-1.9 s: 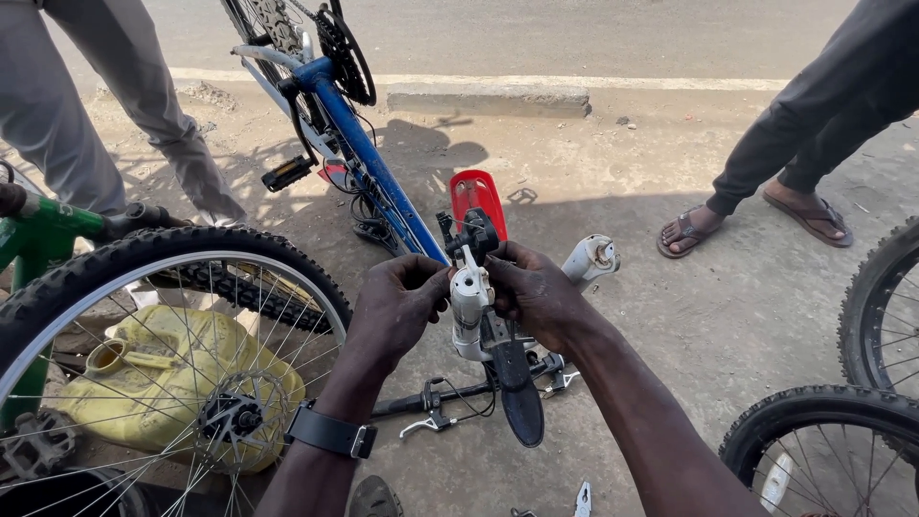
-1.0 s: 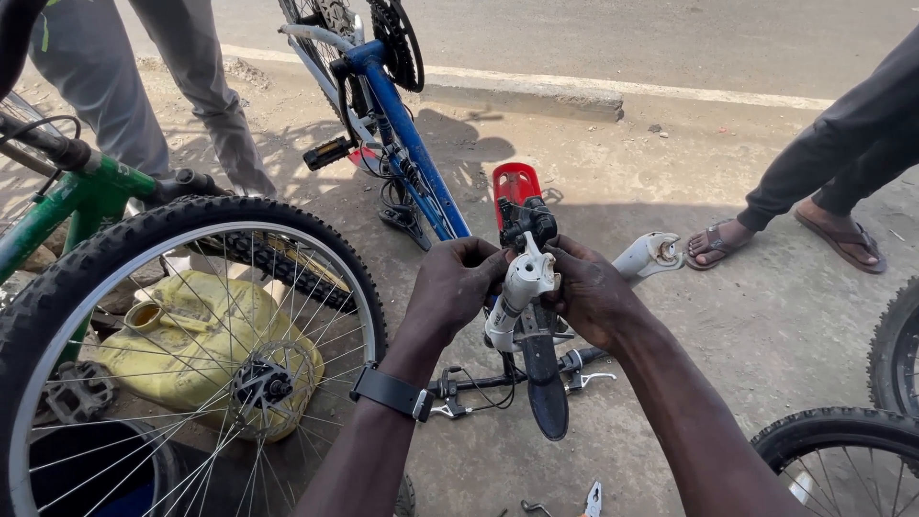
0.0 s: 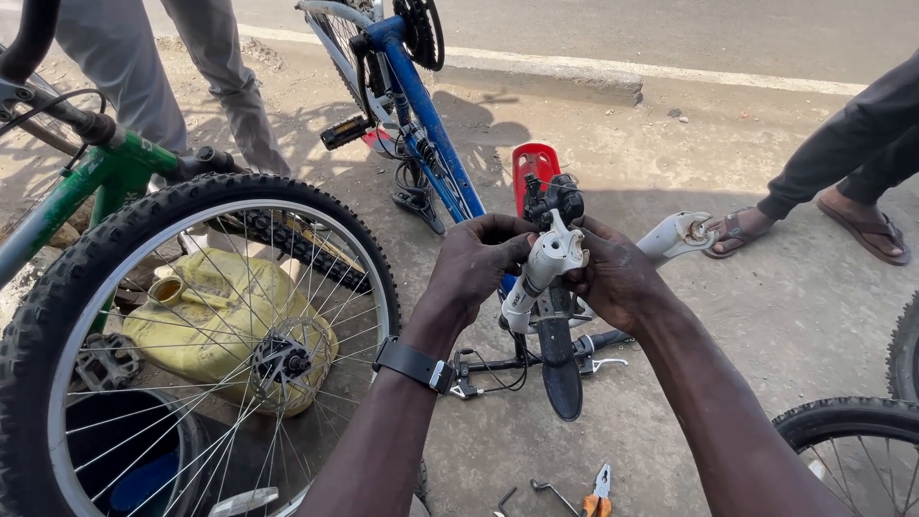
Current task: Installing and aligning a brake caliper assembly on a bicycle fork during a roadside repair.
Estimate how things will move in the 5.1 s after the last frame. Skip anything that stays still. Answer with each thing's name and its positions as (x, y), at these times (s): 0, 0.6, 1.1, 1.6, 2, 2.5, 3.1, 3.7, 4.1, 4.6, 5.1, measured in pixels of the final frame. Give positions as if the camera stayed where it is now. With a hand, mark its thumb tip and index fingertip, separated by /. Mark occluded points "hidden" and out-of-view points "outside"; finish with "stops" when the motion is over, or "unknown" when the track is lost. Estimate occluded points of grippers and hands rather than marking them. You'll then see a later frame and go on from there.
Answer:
left hand: (543, 232)/(536, 239) (537, 227)/(536, 241) (534, 232)/(534, 242) (521, 234)/(526, 241) (531, 232)/(529, 242) (537, 238)/(535, 235) (536, 232)/(534, 245) (535, 236)/(531, 243) (535, 239)/(533, 238) (540, 212)/(540, 220) (545, 211)/(542, 218)
right hand: (557, 223)/(553, 223) (560, 226)/(556, 227) (562, 237)/(558, 236) (567, 255)/(560, 247) (569, 249)/(562, 244) (566, 247)/(560, 246) (564, 242)/(561, 246) (555, 236)/(549, 240) (565, 244)/(558, 246) (565, 200)/(561, 200) (566, 198)/(563, 199)

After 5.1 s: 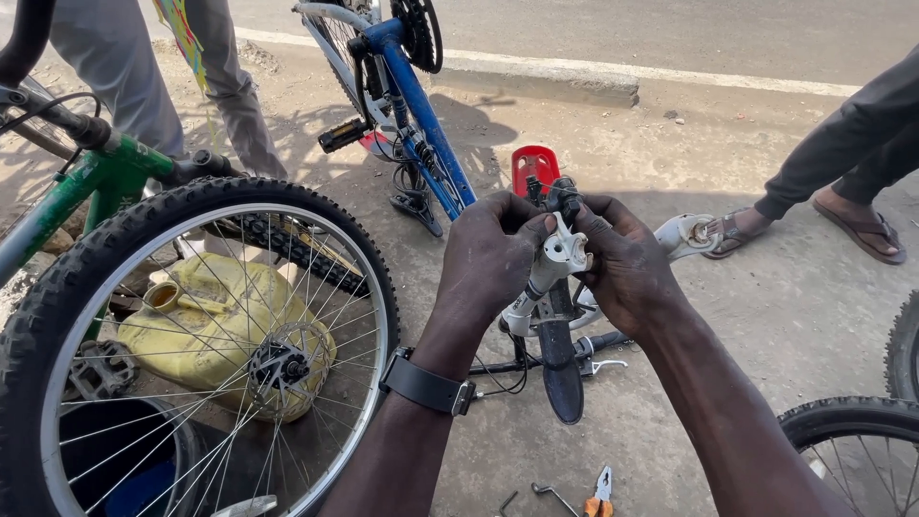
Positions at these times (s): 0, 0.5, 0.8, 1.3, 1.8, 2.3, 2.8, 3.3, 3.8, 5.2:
left hand: (548, 213)/(545, 221) (547, 214)/(545, 225) (550, 211)/(543, 229) (548, 210)/(546, 224) (548, 215)/(546, 225) (549, 222)/(546, 221) (552, 219)/(546, 225) (554, 205)/(550, 231) (558, 215)/(550, 209) (548, 322)/(570, 337)
right hand: (569, 200)/(565, 202) (570, 203)/(567, 201) (571, 203)/(568, 202) (572, 205)/(569, 203) (572, 204)/(569, 202) (572, 205)/(569, 203) (576, 204)/(572, 205) (590, 199)/(578, 207) (588, 201)/(577, 208) (609, 322)/(588, 291)

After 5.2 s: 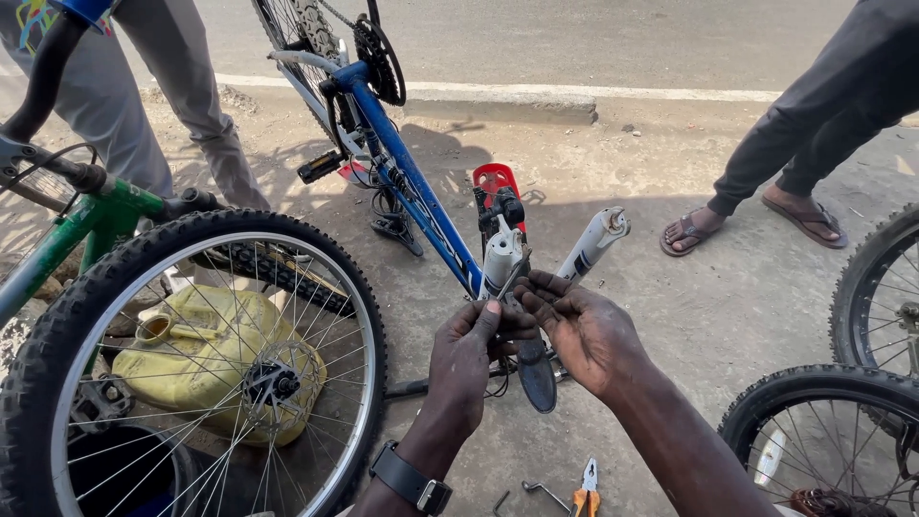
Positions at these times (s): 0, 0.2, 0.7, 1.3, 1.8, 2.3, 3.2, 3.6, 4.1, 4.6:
small metal washers: hidden hidden (494, 377) (487, 386) (482, 393) hidden hidden hidden hidden hidden
left hand: (497, 306)/(516, 316) (475, 336)/(497, 329) (489, 333)/(493, 342) (479, 337)/(508, 322) (471, 332)/(497, 335) (460, 238)/(463, 240) (487, 214)/(489, 220) (479, 218)/(481, 227) (479, 219)/(482, 221) (487, 213)/(498, 212)
right hand: (551, 303)/(533, 279) (554, 314)/(532, 292) (544, 336)/(522, 294) (479, 374)/(470, 352) (485, 355)/(487, 346) (553, 252)/(538, 243) (525, 214)/(525, 206) (531, 211)/(527, 203) (525, 212)/(524, 203) (559, 236)/(535, 218)

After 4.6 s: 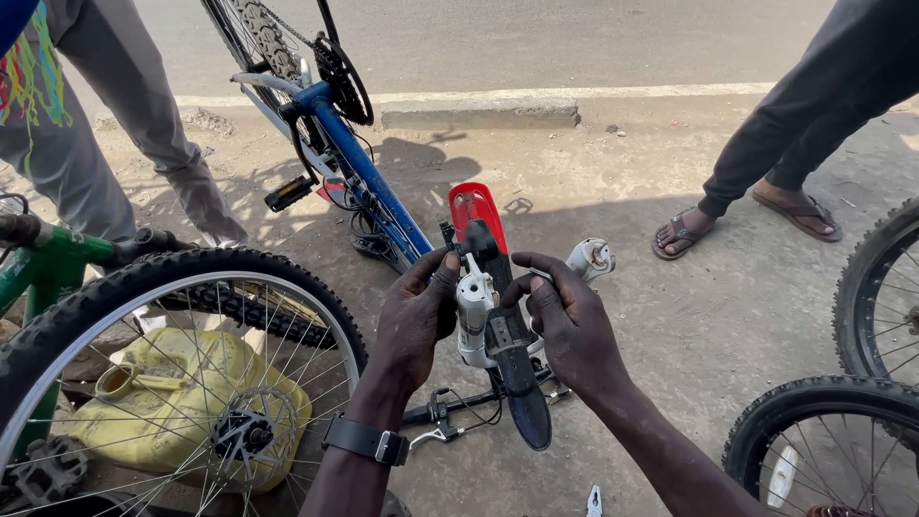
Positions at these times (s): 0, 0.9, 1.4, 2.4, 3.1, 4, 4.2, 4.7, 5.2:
black brake caliper: (474, 241) (466, 246) (453, 251) (496, 241) (484, 243) (496, 240) (492, 241) stops
metal hex key: hidden (533, 369) (523, 362) (538, 348) (520, 345) (515, 348) hidden hidden hidden
left hand: (456, 256)/(469, 251) (436, 264)/(460, 254) (407, 259)/(443, 254) (427, 282)/(444, 253) (433, 279)/(445, 281) (442, 273)/(449, 291) (443, 279)/(441, 294) (446, 270)/(459, 289) (446, 276)/(450, 294)
right hand: (539, 277)/(511, 257) (510, 314)/(499, 278) (523, 309)/(522, 306) (533, 279)/(529, 274) (528, 268)/(518, 252) (510, 285)/(500, 255) (513, 287)/(509, 260) (506, 302)/(493, 266) (507, 290)/(497, 263)

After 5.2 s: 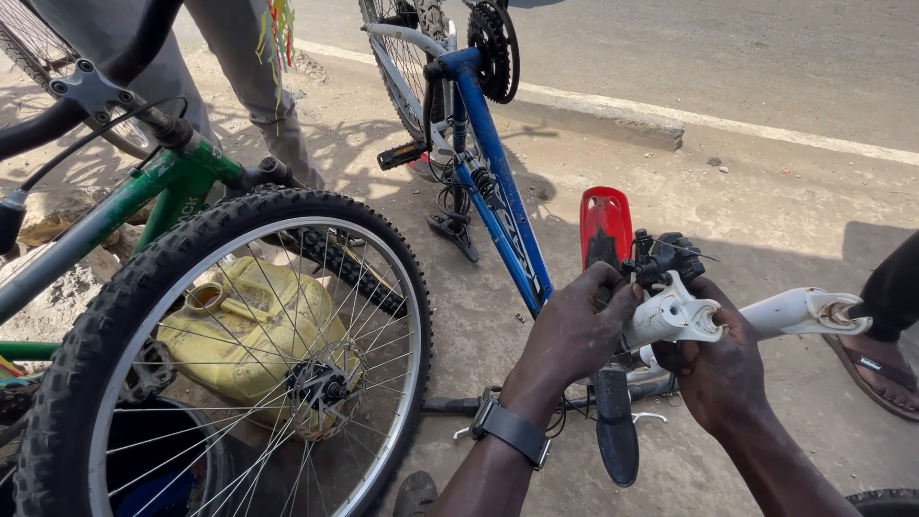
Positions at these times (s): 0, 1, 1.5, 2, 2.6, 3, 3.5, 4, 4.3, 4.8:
right hand: (678, 318)/(675, 286) (679, 336)/(677, 277) (678, 319)/(680, 277) (686, 300)/(681, 277) (687, 292)/(673, 273) (683, 298)/(675, 268) (688, 292)/(673, 271) (685, 299)/(673, 272) (670, 322)/(674, 279) (676, 311)/(668, 276)

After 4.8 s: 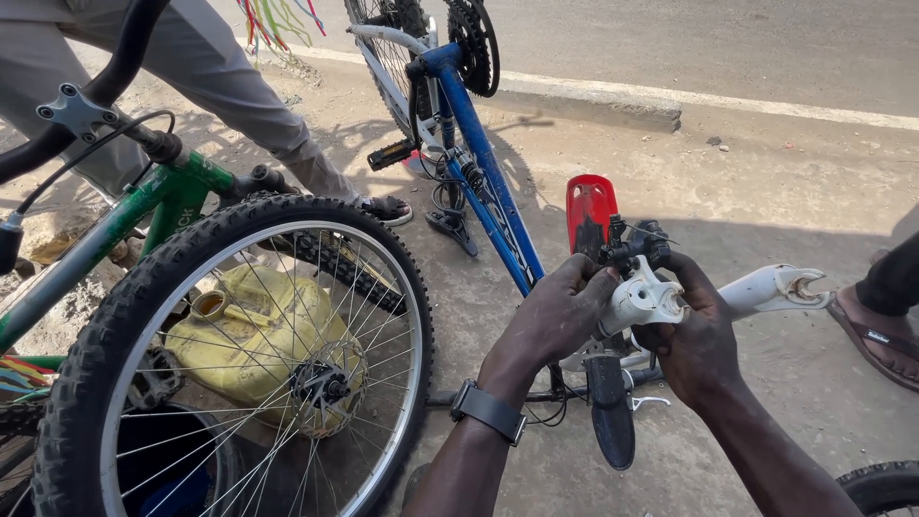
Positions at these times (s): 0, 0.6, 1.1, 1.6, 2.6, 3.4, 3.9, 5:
metal hex key: hidden hidden hidden hidden hidden (660, 436) (635, 458) (667, 426)
left hand: (608, 268)/(609, 294) (614, 260)/(625, 295) (616, 266)/(617, 281) (613, 263)/(619, 291) (575, 275)/(590, 298) (585, 375)/(645, 366) (573, 386)/(640, 386) (626, 411)/(634, 437)
right hand: (651, 294)/(642, 260) (652, 293)/(641, 257) (653, 291)/(643, 258) (652, 289)/(643, 258) (656, 293)/(645, 259) (623, 444)/(614, 424) (600, 472)/(599, 454) (648, 439)/(631, 420)

